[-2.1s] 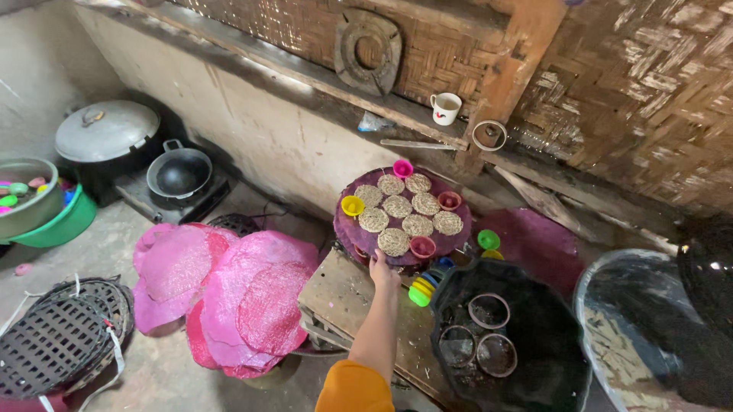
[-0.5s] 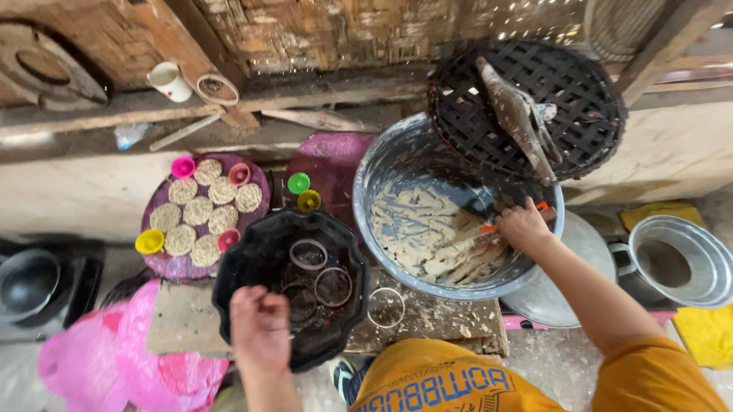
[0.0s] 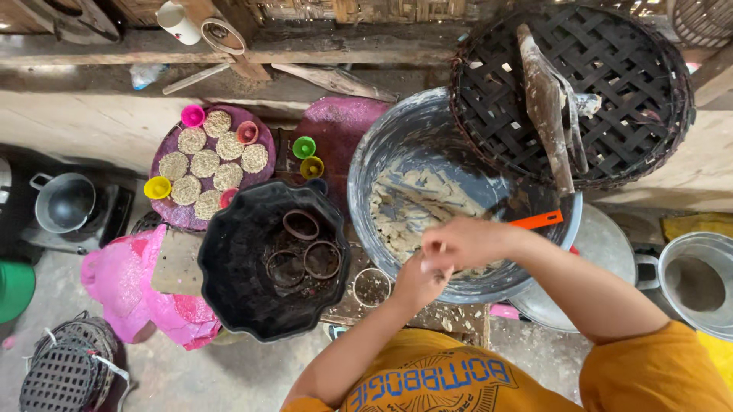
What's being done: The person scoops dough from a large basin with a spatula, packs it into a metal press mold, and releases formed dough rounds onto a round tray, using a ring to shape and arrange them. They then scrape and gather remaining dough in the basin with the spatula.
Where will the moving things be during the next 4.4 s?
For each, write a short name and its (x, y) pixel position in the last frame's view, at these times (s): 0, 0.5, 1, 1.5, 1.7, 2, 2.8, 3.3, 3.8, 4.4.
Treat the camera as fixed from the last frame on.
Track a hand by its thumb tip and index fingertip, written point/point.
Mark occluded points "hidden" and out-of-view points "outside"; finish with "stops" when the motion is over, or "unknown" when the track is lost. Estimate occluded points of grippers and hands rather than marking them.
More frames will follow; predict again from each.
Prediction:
orange plastic spatula: (521, 224) (505, 239) (494, 230) (502, 238) (497, 240) (453, 246) (387, 224) (414, 240) stops
dough-covered knife with wooden handle: (441, 265) (436, 264) (439, 270) (415, 246) (412, 229) (450, 226) (490, 199) (436, 227) (474, 205) (465, 214)
left hand: (451, 268)/(446, 254) (420, 284)/(398, 266) (445, 292)/(432, 271) (423, 252)/(420, 245) (436, 267)/(436, 253) (465, 284)/(474, 275) (394, 221)/(408, 227) (421, 243)/(425, 257) (422, 250)/(423, 266) (421, 255)/(423, 266)
right hand: (438, 258)/(438, 249) (507, 239)/(500, 234) (502, 231)/(497, 231) (506, 240)/(497, 238) (503, 247)/(503, 228) (476, 235)/(455, 249) (480, 230)/(470, 232) (457, 239)/(453, 232) (482, 220)/(473, 220) (476, 227)/(473, 225)

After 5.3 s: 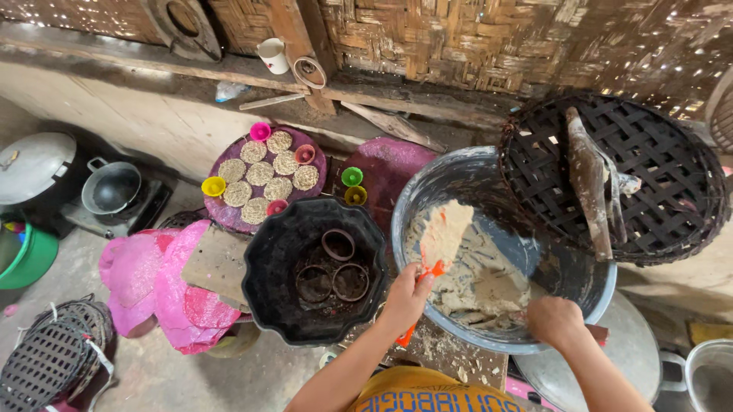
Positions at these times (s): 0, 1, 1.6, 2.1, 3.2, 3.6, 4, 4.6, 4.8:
orange plastic spatula: (427, 272) (542, 267) (561, 278) (542, 287) (500, 276) (482, 295) (543, 272) (512, 268) (499, 251)
dough-covered knife with wooden handle: (529, 318) (471, 312) stops
left hand: (428, 277)/(425, 270) (436, 295)/(398, 269) (434, 311)/(398, 281) (408, 287)/(394, 262) (412, 278)/(396, 265) (414, 274)/(396, 263) (415, 277)/(405, 267) (414, 279)/(395, 269) (412, 279)/(394, 269)
right hand: (528, 314)/(533, 310) (546, 266)/(549, 265) (577, 287)/(575, 284) (551, 300)/(551, 296) (494, 276)/(493, 273) (509, 305)/(499, 293) (557, 285)/(549, 278) (502, 275)/(512, 278) (483, 256)/(496, 260)

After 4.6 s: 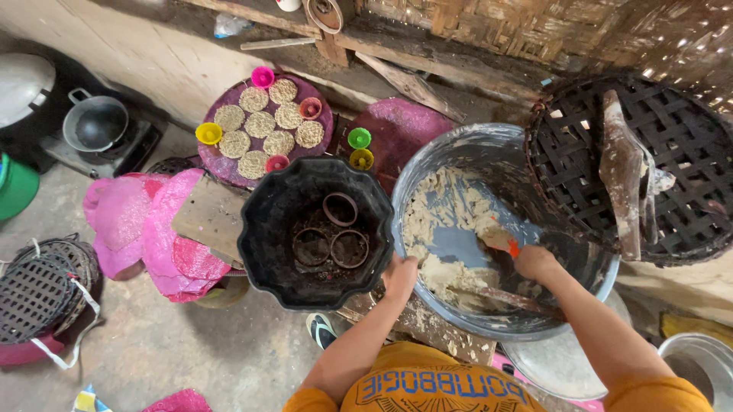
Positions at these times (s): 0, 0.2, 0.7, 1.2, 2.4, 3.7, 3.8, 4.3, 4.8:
orange plastic spatula: (517, 251) (506, 232) (489, 290) (543, 270) (477, 219) (437, 216) (436, 216) (456, 202) (459, 193)
right hand: (505, 256)/(515, 261) (489, 235)/(501, 241) (513, 292)/(501, 277) (538, 274)/(544, 276) (471, 224)/(472, 228) (444, 225)/(443, 219) (442, 222)/(442, 219) (458, 206)/(458, 206) (463, 198)/(463, 198)

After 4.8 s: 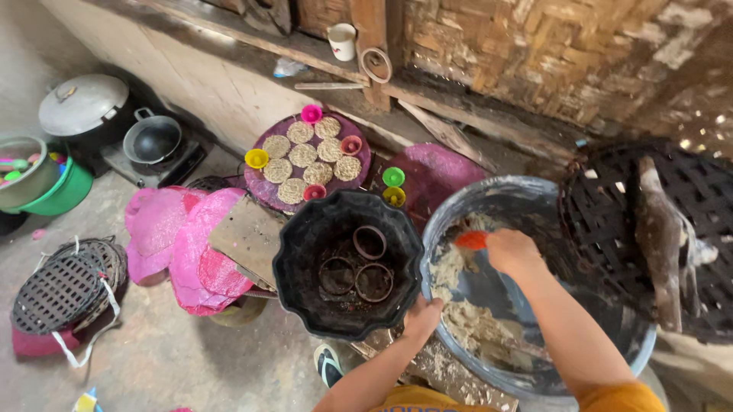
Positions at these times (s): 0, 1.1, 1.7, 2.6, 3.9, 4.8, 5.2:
orange plastic spatula: (488, 241) (509, 219) (527, 264) (500, 308) (504, 318) (508, 286) (501, 269)
right hand: (492, 247)/(492, 247) (515, 225)/(516, 226) (516, 262)/(509, 266) (529, 328)/(501, 311) (522, 335)/(500, 313) (502, 288)/(494, 284) (489, 270)/(484, 273)

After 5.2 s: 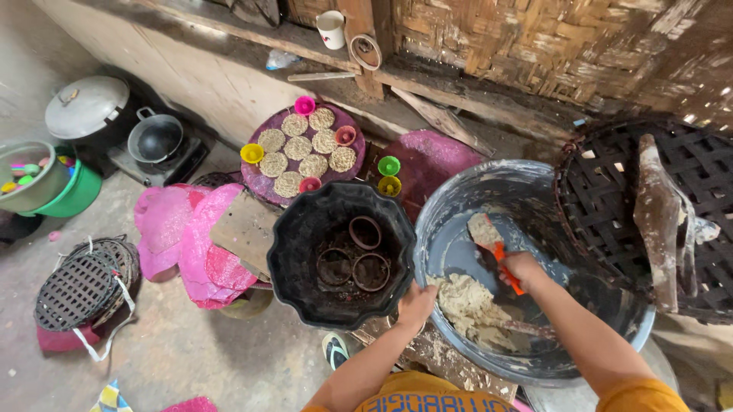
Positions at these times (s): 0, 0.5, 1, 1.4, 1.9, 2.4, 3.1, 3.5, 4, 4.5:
orange plastic spatula: (499, 254) (513, 300) (564, 308) (562, 303) (547, 285) (550, 324) (580, 338) (497, 327) (472, 304) (487, 298)
left hand: (435, 280)/(423, 269) (436, 283)/(421, 269) (436, 283)/(422, 269) (436, 283)/(421, 269) (435, 282)/(419, 267) (435, 287)/(416, 275) (430, 290)/(414, 269) (426, 291)/(409, 268) (425, 293)/(414, 272) (432, 287)/(418, 269)
right hand: (488, 255)/(483, 258) (529, 310)/(519, 294) (561, 311)/(558, 322) (555, 300)/(552, 310) (546, 292)/(545, 295) (596, 351)/(559, 322) (615, 349)/(593, 340) (510, 338)/(511, 338) (485, 319)/(486, 319) (488, 304)/(496, 307)

